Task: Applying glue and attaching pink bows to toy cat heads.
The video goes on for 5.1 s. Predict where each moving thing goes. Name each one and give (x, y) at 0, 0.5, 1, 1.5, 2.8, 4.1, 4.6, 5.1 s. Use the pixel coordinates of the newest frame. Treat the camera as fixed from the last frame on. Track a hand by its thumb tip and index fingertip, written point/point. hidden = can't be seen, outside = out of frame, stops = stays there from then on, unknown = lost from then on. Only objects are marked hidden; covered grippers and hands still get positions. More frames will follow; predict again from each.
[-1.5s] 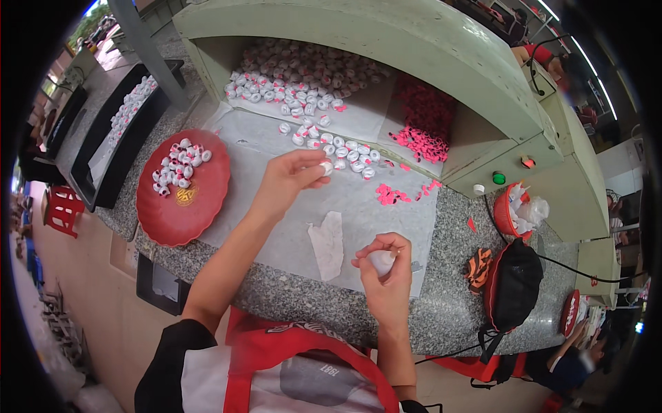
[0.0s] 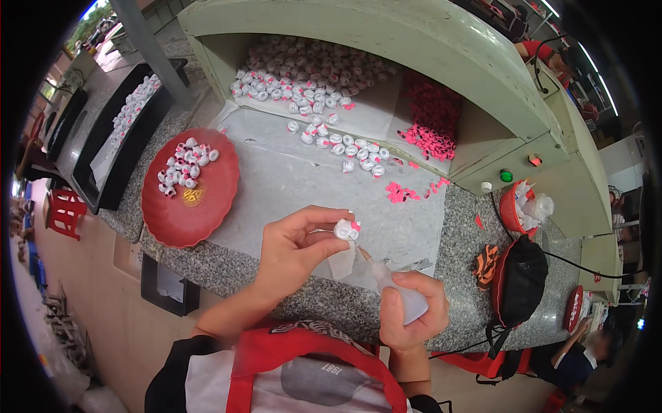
translucent glue bottle: (399, 295) (407, 294) (405, 291) (405, 199) (395, 255) (384, 248) (396, 250) (395, 261)
white toy cat head: (346, 230) (353, 232) (353, 233) (338, 220) (357, 238) (358, 227) (368, 228) (368, 237)
left hand: (342, 244)/(344, 213) (346, 246)/(349, 214) (345, 248)/(351, 218) (335, 235)/(336, 209) (352, 249)/(362, 228) (349, 236)/(356, 220) (355, 237)/(364, 216) (351, 248)/(366, 226)
right hand: (385, 288)/(403, 276) (393, 288)/(410, 276) (394, 285)/(407, 271) (399, 201)/(409, 197) (361, 251)/(367, 234) (355, 242)/(366, 234) (366, 241)/(375, 231) (367, 252)/(374, 240)

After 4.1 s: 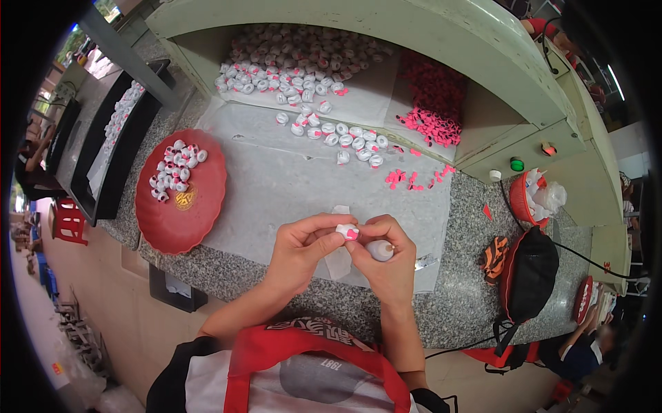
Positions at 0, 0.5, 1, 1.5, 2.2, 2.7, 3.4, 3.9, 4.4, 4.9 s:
translucent glue bottle: (380, 250) (393, 252) (392, 265) (388, 261) (387, 264) (385, 263) (394, 262) (354, 246) (400, 241) (402, 303)
white toy cat head: (346, 232) (358, 232) (357, 243) (354, 241) (351, 243) (351, 245) (352, 253) (215, 183) hidden hidden
white toy cat head: (342, 157) (342, 157) (342, 157) (342, 157) (342, 157) (342, 157) (342, 157) (342, 157) (343, 169) (348, 233)
small pink bow: (351, 240) (361, 240) (362, 249) (362, 245) (357, 248) (359, 247) hidden hidden hidden hidden
left hand: (340, 238)/(349, 219) (348, 239)/(357, 215) (343, 251)/(358, 228) (342, 251)/(358, 229) (339, 251)/(352, 229) (340, 252)/(351, 231) (341, 262)/(346, 241) (221, 195)/(215, 180) (347, 173)/(348, 156) (345, 244)/(347, 215)
right hand: (349, 244)/(360, 235) (360, 242)/(369, 232) (361, 255)/(368, 243) (357, 252)/(365, 243) (358, 255)/(363, 243) (356, 254)/(362, 246) (354, 262)/(361, 247) (330, 240)/(341, 230) (387, 235)/(396, 223) (391, 301)/(409, 282)

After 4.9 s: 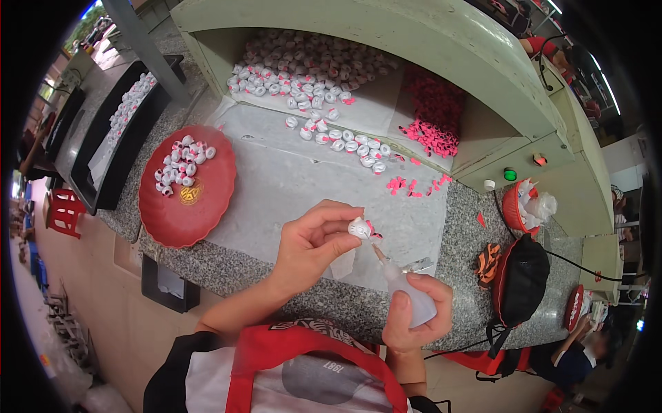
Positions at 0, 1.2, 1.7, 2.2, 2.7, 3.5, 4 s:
translucent glue bottle: (408, 294) (403, 292) (413, 295) (424, 275) (377, 237) (404, 259) (397, 252)
white toy cat head: (360, 228) (364, 227) (367, 230) (354, 225) (350, 219) (365, 233) (362, 237)
small pink bow: (376, 235) (376, 235) (376, 235) (376, 235) (371, 237) (361, 241) (364, 241)
left hand: (354, 240)/(357, 213) (352, 239)/(355, 212) (353, 241)/(356, 212) (343, 236)/(345, 209) (338, 230)/(340, 204) (350, 246)/(358, 221) (353, 243)/(360, 228)
right hand: (397, 292)/(413, 275) (390, 287)/(402, 273) (398, 289)/(415, 276) (417, 272)/(420, 261) (378, 238)/(382, 231) (371, 243)/(375, 239) (364, 246)/(370, 236)

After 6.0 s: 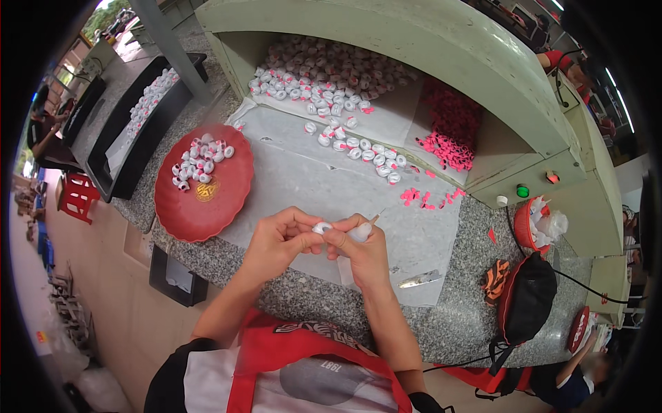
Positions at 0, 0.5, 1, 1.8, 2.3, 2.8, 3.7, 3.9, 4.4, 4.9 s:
translucent glue bottle: (360, 232) (370, 258) (422, 280) (408, 297) (411, 301) (414, 304) (426, 254) (426, 208) (422, 256) (408, 269)
white toy cat head: (324, 140) (322, 137) (370, 223) (371, 234) (370, 234) (370, 235) (359, 225) (362, 233) (365, 229) (372, 247)
small pink bow: hidden hidden hidden hidden hidden hidden hidden hidden (390, 235) (374, 252)
left hand: (314, 235)/(316, 221) (322, 141)/(311, 127) (365, 235)/(372, 206) (364, 247)/(372, 217) (360, 248)/(368, 214) (360, 251)/(367, 216) (354, 242)/(359, 213) (355, 245)/(361, 219) (360, 241)/(364, 216) (360, 255)/(372, 233)
right hand: (327, 232)/(329, 231) (342, 250)/(352, 237) (408, 277)/(426, 260) (396, 288)/(413, 277) (399, 294)/(412, 284) (400, 298)/(415, 286) (423, 252)/(429, 242) (416, 212)/(427, 206) (397, 238)/(401, 234) (375, 257)/(386, 245)

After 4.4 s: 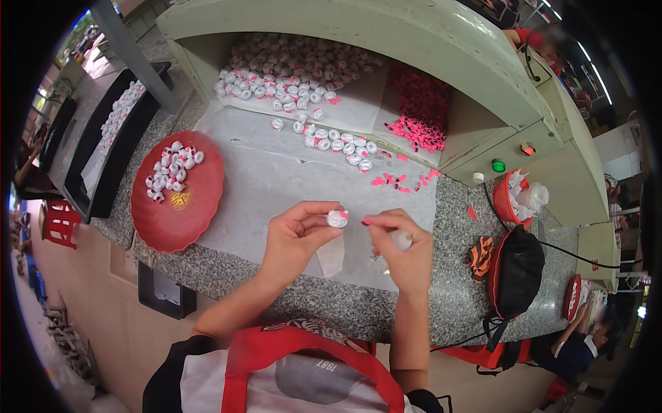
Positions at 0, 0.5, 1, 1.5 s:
translucent glue bottle: (400, 241) (387, 255) (378, 247) (374, 247)
white toy cat head: (337, 219) (347, 236) (344, 227) (338, 242)
small pink bow: (365, 223) (349, 242) (345, 233) hidden
left hand: (335, 233)/(336, 207) (336, 246)/(346, 223) (335, 229)/(339, 212) (328, 253)/(330, 234)
right hand: (372, 225)/(376, 220) (351, 247)/(361, 233) (348, 240)/(354, 223) (339, 248)/(346, 236)

